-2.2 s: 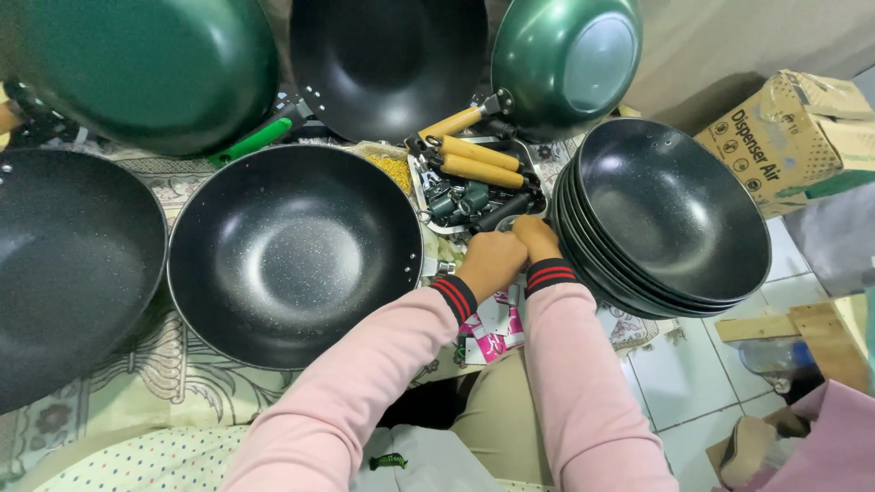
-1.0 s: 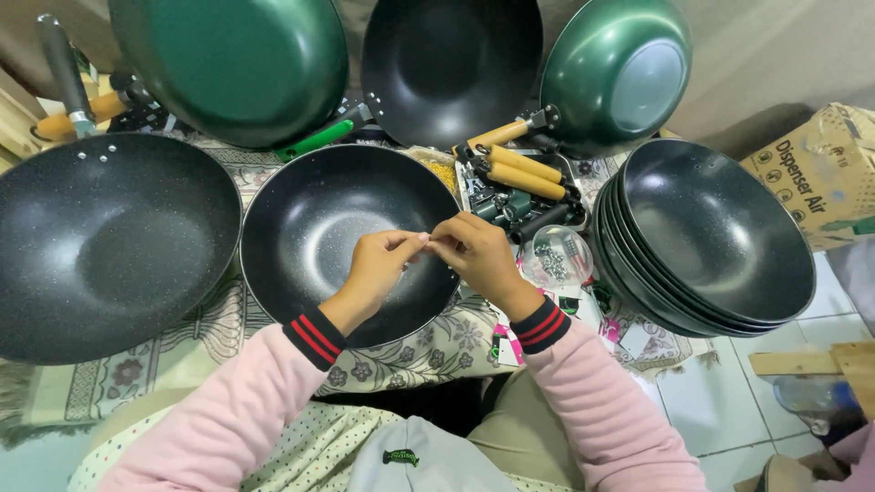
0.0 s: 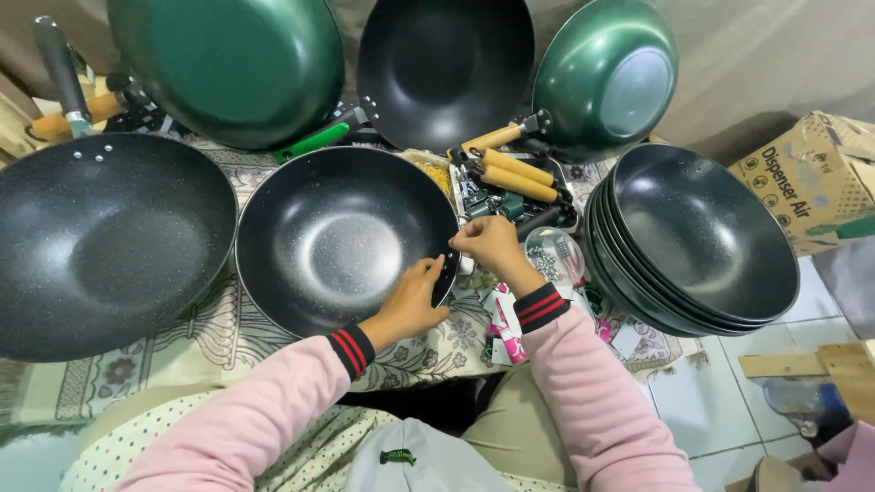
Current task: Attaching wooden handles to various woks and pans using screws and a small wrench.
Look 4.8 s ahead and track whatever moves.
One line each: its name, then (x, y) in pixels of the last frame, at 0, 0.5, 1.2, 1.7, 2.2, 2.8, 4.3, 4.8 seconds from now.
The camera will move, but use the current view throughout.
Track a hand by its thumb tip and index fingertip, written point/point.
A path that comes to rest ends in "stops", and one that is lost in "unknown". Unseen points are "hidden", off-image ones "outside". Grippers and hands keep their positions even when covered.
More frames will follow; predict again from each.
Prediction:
green wok with black speckled interior and metal handle bracket: (349, 246) (344, 242) (330, 228) (325, 235) (319, 233) (319, 237) (315, 231) (315, 231)
left hand: (444, 310)/(439, 257) (429, 300)/(441, 243) (357, 295)/(384, 192) (344, 308)/(384, 210) (334, 307)/(380, 207) (338, 311)/(382, 214) (342, 304)/(373, 199) (344, 303)/(375, 198)
right hand: (458, 242)/(461, 244) (456, 218)/(462, 217) (390, 187)/(394, 169) (395, 202)/(392, 185) (392, 205)/(390, 192) (397, 211)/(400, 207) (394, 201)/(390, 204) (394, 200)/(391, 205)

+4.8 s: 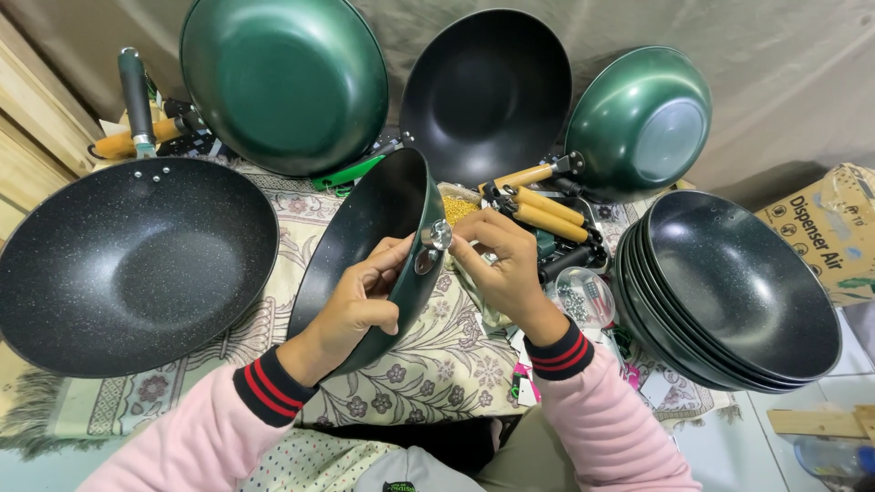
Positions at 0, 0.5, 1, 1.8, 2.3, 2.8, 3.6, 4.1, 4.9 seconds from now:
green wok with black speckled interior and metal handle bracket: (366, 260) (369, 262) (370, 261) (368, 263) (368, 264) (367, 264) (367, 267) (393, 280) (392, 270)
left hand: (395, 333)/(429, 233) (395, 337)/(429, 239) (396, 333)/(424, 235) (390, 335)/(428, 246) (389, 336)/(428, 247) (389, 337)/(429, 250) (389, 342)/(432, 256) (436, 373)/(483, 297) (451, 356)/(481, 326)
right hand: (447, 236)/(444, 241) (447, 237)/(440, 236) (451, 237)/(445, 238) (451, 237)/(444, 236) (447, 239)/(446, 234) (450, 239)/(447, 242) (449, 243)/(455, 246) (493, 250)/(506, 263) (495, 261)/(500, 266)

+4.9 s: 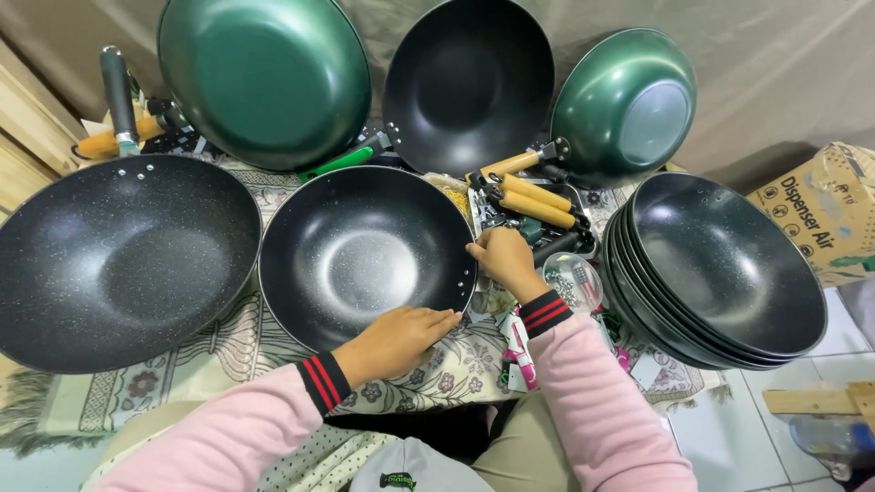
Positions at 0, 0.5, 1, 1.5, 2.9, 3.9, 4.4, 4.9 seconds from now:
small silver screw: hidden hidden hidden hidden (435, 279) (457, 287) stops
left hand: (427, 346)/(457, 315) (488, 305)/(496, 285) (559, 289)/(556, 288) (557, 297)/(543, 297) (431, 283)/(431, 280) (448, 297)/(446, 299) (449, 293)/(446, 295) (450, 302)/(454, 297)
right hand: (472, 250)/(479, 256) (532, 250)/(532, 248) (566, 281)/(565, 280) (569, 278)/(570, 277) (440, 284)/(443, 273) (469, 279)/(478, 275) stops

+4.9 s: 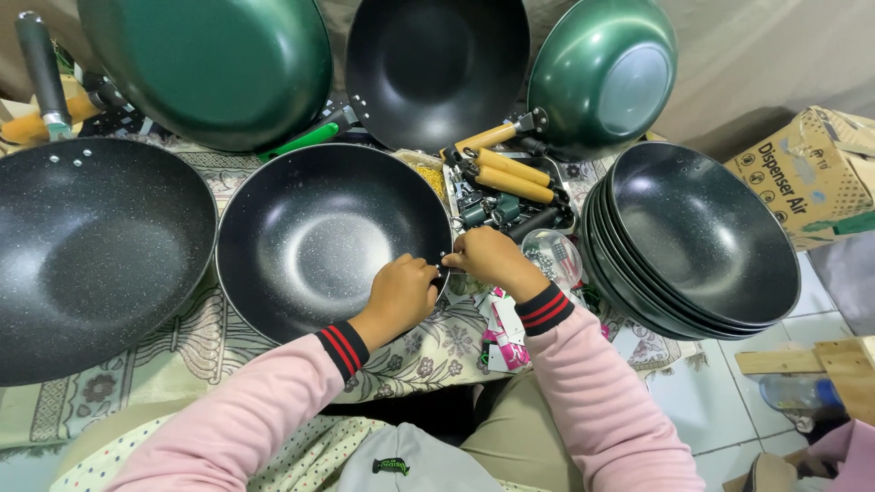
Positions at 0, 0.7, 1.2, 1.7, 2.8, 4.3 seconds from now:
left hand: (429, 283)/(433, 277) (507, 253)/(513, 249) (532, 259)/(530, 260) (533, 267)/(525, 267) (407, 258)/(414, 254) (433, 335)/(419, 282)
right hand: (447, 259)/(458, 254) (524, 248)/(527, 240) (539, 267)/(540, 262) (539, 262)/(537, 266) (421, 266)/(427, 259) (440, 251)/(448, 249)

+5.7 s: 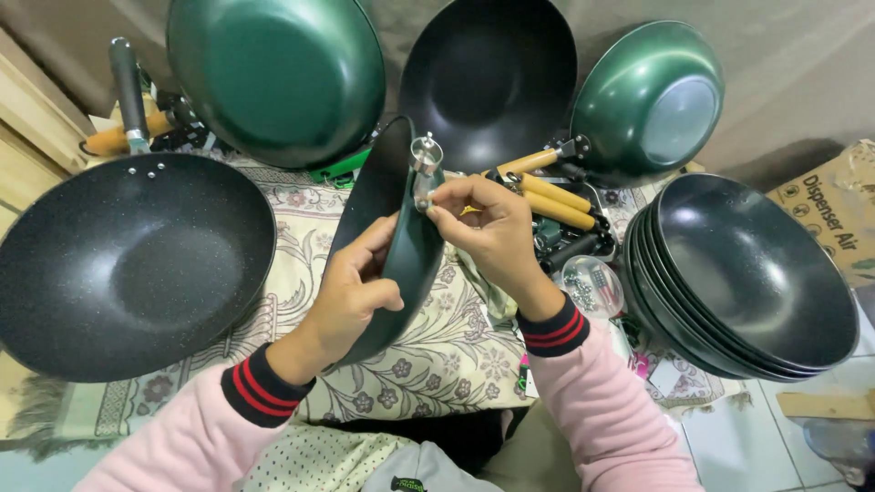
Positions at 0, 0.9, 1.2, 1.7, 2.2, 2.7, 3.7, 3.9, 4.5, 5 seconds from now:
small metal nut: (424, 205) (441, 228) (439, 226) (437, 228) (438, 228) (440, 232) (438, 233) (438, 233) (436, 230) (430, 221)
left hand: (398, 306)/(422, 220) (408, 319)/(437, 232) (405, 321)/(434, 231) (401, 322)/(434, 230) (403, 326)/(435, 232) (401, 329)/(435, 236) (399, 332)/(433, 237) (403, 331)/(433, 236) (400, 327)/(430, 233) (400, 322)/(427, 230)
right hand: (428, 213)/(433, 195) (450, 232)/(443, 219) (447, 231)/(447, 221) (443, 236)/(442, 226) (446, 234)/(445, 217) (443, 238)/(446, 221) (438, 234)/(440, 221) (438, 234)/(444, 228) (429, 244)/(436, 222) (468, 215)/(443, 211)

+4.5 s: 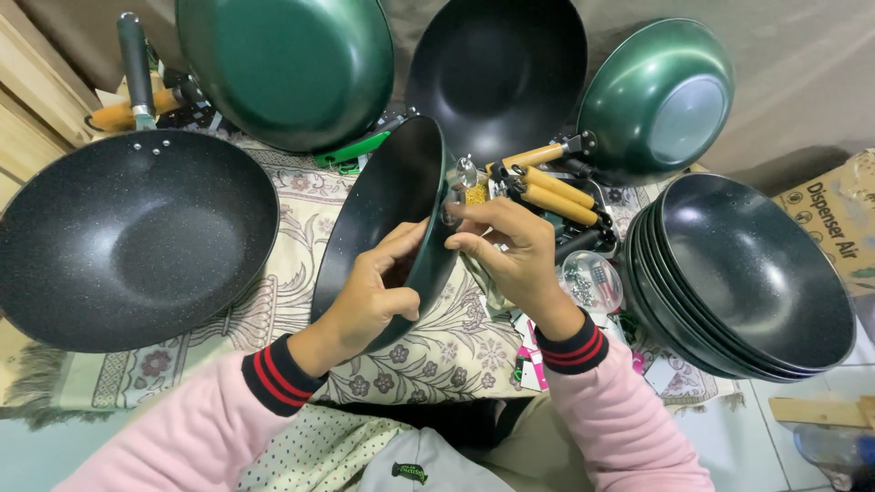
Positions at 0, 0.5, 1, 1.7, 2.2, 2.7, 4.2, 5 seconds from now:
right hand: (442, 235)/(450, 214) (483, 207)/(458, 203) (490, 201)/(457, 203) (454, 222)/(451, 212) (454, 222)/(450, 215) (456, 219)/(460, 221) (458, 227)/(458, 219) (456, 229)/(461, 227)

